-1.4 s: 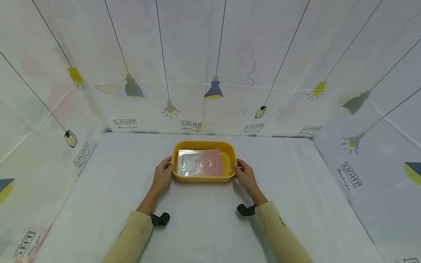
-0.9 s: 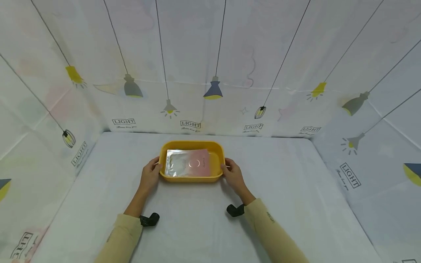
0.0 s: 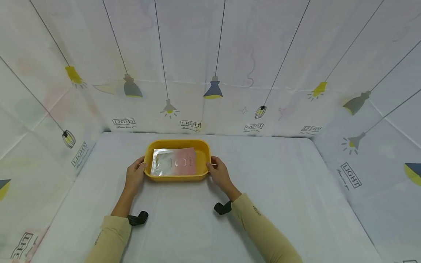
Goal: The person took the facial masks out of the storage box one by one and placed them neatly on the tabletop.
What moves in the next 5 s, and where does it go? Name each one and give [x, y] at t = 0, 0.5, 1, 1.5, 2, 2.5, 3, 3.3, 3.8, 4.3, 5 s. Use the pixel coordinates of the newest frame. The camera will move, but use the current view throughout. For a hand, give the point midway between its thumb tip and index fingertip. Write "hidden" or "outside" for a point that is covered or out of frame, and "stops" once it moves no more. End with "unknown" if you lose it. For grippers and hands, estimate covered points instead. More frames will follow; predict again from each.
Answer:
right hand: [213, 159] [213, 160] [217, 156] [213, 148] [201, 149] [198, 155] [197, 157] [195, 157] [194, 157] [195, 154] [197, 152]

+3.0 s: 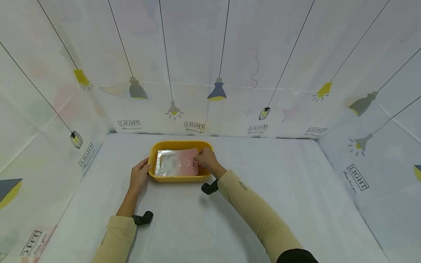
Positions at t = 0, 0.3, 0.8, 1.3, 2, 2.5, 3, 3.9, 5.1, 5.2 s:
pink and silver facial mask packet: [178, 163] [177, 163] [177, 162] [178, 161] [180, 160] [183, 158] [187, 156] [203, 146] [237, 149] [236, 149]
right hand: [201, 158] [199, 158] [198, 158] [199, 155] [201, 153] [203, 150] [207, 149] [226, 140] [258, 145] [257, 146]

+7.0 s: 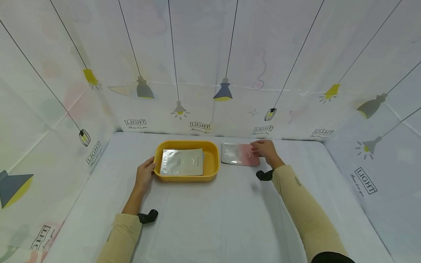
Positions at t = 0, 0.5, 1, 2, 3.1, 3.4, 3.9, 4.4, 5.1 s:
cream facial mask packet: [182, 162] [182, 162] [182, 162] [182, 162] [182, 161] [181, 160] [182, 161] [183, 160] [191, 157]
right hand: [256, 144] [244, 137] [230, 136] [208, 150] [205, 157] [204, 157] [202, 157] [204, 155] [211, 151]

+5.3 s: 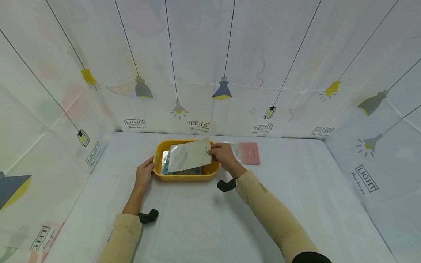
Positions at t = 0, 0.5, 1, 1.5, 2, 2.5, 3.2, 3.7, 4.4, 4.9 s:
cream facial mask packet: [190, 156] [198, 151] [209, 148] [226, 142] [249, 143] [262, 144] [275, 150] [280, 153] [278, 156] [277, 157]
right hand: [213, 149] [221, 146] [232, 142] [249, 137] [271, 140] [284, 142] [296, 147] [301, 150] [299, 154] [298, 150]

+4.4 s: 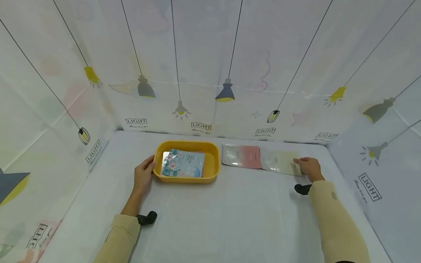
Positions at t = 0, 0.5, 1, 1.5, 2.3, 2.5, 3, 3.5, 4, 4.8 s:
right hand: [301, 159] [301, 155] [287, 148] [272, 142] [238, 141] [232, 141] [218, 145] [209, 151] [206, 159] [201, 158]

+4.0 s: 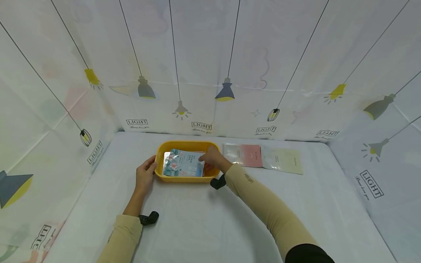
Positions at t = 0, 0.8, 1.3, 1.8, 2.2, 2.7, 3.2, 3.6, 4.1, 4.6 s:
blue floral facial mask packet: [185, 164] [180, 164] [180, 163] [179, 162] [182, 161] [190, 159] [197, 156] [205, 154] [225, 156] [242, 161]
right hand: [207, 159] [201, 157] [202, 160] [199, 158] [202, 157] [208, 154] [216, 151] [226, 150] [246, 154] [264, 161]

